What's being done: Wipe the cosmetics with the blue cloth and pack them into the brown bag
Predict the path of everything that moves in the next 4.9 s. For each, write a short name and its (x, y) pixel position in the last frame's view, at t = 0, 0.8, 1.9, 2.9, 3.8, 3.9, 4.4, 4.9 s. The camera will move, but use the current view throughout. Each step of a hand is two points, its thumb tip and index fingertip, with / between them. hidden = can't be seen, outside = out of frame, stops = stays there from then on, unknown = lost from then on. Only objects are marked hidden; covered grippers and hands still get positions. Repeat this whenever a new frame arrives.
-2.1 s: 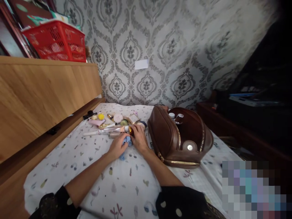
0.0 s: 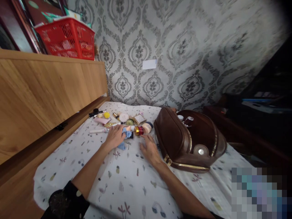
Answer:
blue cloth: (125, 137) (126, 140) (112, 131) hidden (112, 124) (112, 124) (133, 145) (131, 136)
round powder jar with pink lid: (124, 117) (124, 117) (124, 117) hidden hidden hidden (138, 143) (133, 134)
left hand: (123, 132)/(124, 130) (119, 139)/(124, 136) (118, 120)/(121, 121) (112, 121)/(120, 118) (119, 120)/(116, 120) (119, 120)/(115, 120) (138, 148)/(140, 139) (134, 136)/(134, 128)

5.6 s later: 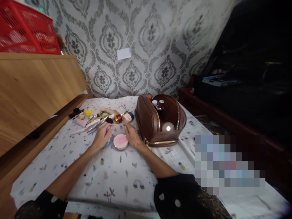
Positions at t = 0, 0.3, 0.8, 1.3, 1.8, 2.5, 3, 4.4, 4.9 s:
blue cloth: (108, 136) (114, 135) (117, 138) (108, 143) (108, 146) (108, 146) (117, 139) (110, 141) (111, 139)
left hand: (112, 127)/(114, 127) (117, 130)/(116, 122) (118, 143)/(123, 135) (109, 141)/(113, 129) (111, 141)/(115, 138) (108, 147)/(111, 142) (115, 139)/(120, 138) (116, 134)/(116, 136) (116, 132)/(119, 131)
right hand: (125, 127)/(121, 125) (126, 128)/(122, 126) (118, 151)/(121, 129) (120, 151)/(119, 130) (119, 150)/(115, 139) (119, 151)/(120, 129) (119, 152)/(121, 127) (119, 147)/(122, 128) (117, 146)/(117, 132)

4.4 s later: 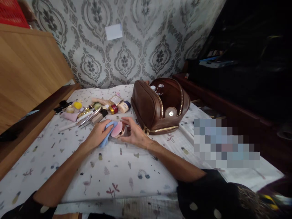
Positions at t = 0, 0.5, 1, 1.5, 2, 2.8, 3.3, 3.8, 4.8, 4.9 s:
blue cloth: (107, 133) (108, 131) (109, 132) (107, 134) (106, 135) (107, 128) (109, 129) (112, 127) (109, 127) (108, 127)
left hand: (114, 125)/(114, 128) (114, 122)/(116, 121) (113, 127)/(119, 125) (108, 135)/(113, 139) (106, 130)/(114, 130) (108, 122)/(112, 118) (112, 128)/(117, 125) (118, 137)/(119, 121) (113, 125)/(115, 118) (112, 124)/(114, 118)
right hand: (118, 139)/(119, 118) (116, 138)/(115, 123) (119, 130)/(118, 123) (121, 127)/(119, 120) (120, 131)/(119, 119) (115, 142)/(113, 125) (114, 141)/(114, 122) (116, 143)/(115, 122) (118, 139)/(119, 122) (118, 138)/(119, 124)

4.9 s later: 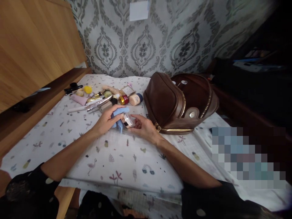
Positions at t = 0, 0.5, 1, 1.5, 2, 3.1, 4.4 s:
blue cloth: (119, 116) (120, 116) (122, 117) (123, 116) (124, 117) (123, 118) (125, 122)
round powder jar with pink lid: (128, 120) (127, 121) (128, 122) (127, 121) (128, 121) (135, 117) (138, 110)
left hand: (124, 114)/(126, 108) (128, 124)/(127, 108) (129, 122)/(131, 111) (127, 118)/(131, 113) (126, 117)/(132, 113) (124, 119)/(130, 119) (125, 117)/(126, 113)
right hand: (126, 129)/(129, 116) (126, 132)/(129, 112) (127, 131)/(129, 110) (132, 125)/(128, 110) (136, 122)/(131, 109) (133, 120)/(131, 111) (139, 109)/(139, 110)

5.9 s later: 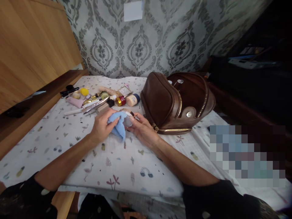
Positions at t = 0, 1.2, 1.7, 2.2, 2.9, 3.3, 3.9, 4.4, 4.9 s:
blue cloth: (118, 124) (116, 126) (114, 129) (115, 127) (121, 126) (121, 129) (123, 135) (122, 135) (120, 137)
round powder jar with pink lid: (128, 118) (126, 119) (123, 120) (124, 120) (128, 119) (127, 121) (127, 126) (126, 126) (124, 128)
left hand: (118, 116)/(119, 116) (124, 125)/(125, 109) (121, 117)/(125, 112) (123, 124)/(124, 111) (128, 129)/(125, 110) (127, 130)/(125, 113) (127, 123)/(128, 118) (128, 121)/(128, 122) (128, 123)/(121, 129)
right hand: (130, 117)/(131, 118) (128, 119)/(126, 114) (122, 131)/(124, 112) (124, 126)/(126, 110) (123, 125)/(125, 112) (122, 129)/(124, 112) (125, 122)/(123, 114) (123, 127)/(125, 112) (119, 138)/(122, 114)

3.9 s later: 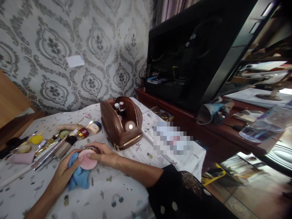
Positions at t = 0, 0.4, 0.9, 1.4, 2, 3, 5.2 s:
blue cloth: (78, 173) (77, 174) (76, 177) (77, 175) (77, 166) (70, 160) (70, 160)
round powder jar with pink lid: (88, 159) (87, 159) (87, 162) (89, 160) (90, 157) (122, 109) (122, 127)
left hand: (85, 157)/(88, 150) (85, 154)/(88, 154) (86, 156)/(82, 166) (77, 152)/(82, 153) (76, 150)/(80, 144) (112, 132)/(117, 120) outside/(140, 210)
right hand: (83, 157)/(82, 148) (82, 162)/(84, 145) (83, 176)/(81, 149) (85, 175)/(82, 147) (86, 169)/(83, 145) (117, 113)/(121, 104) (126, 146)/(118, 133)

